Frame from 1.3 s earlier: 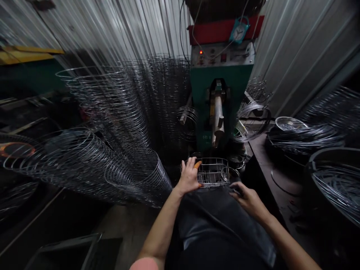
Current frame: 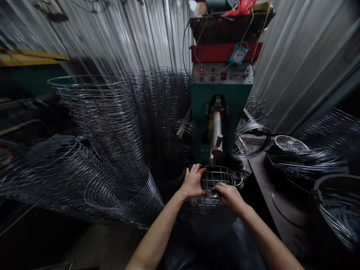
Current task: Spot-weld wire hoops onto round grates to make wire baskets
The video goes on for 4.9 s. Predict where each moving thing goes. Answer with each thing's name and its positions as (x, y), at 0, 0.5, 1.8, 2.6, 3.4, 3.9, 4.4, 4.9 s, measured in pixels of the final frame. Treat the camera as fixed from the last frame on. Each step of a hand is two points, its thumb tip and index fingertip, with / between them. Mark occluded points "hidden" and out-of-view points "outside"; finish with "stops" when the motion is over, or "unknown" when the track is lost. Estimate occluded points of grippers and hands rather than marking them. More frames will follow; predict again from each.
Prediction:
wire basket: (214, 185) (212, 183) (208, 169) (206, 175) (183, 199) (166, 214) (154, 221) (151, 219)
dark metal hand file: (216, 189) (215, 185) (238, 211) hidden hidden (245, 218) (207, 179) (199, 178)
left hand: (207, 197)/(206, 169) (207, 191)/(206, 165) (208, 169)/(200, 153) (203, 177)/(190, 159) (170, 214)/(164, 188) (150, 234)/(142, 207) (135, 245)/(124, 221) (134, 243)/(122, 221)
right hand: (218, 193)/(211, 191) (219, 187)/(211, 186) (235, 215)/(231, 213) outside unknown

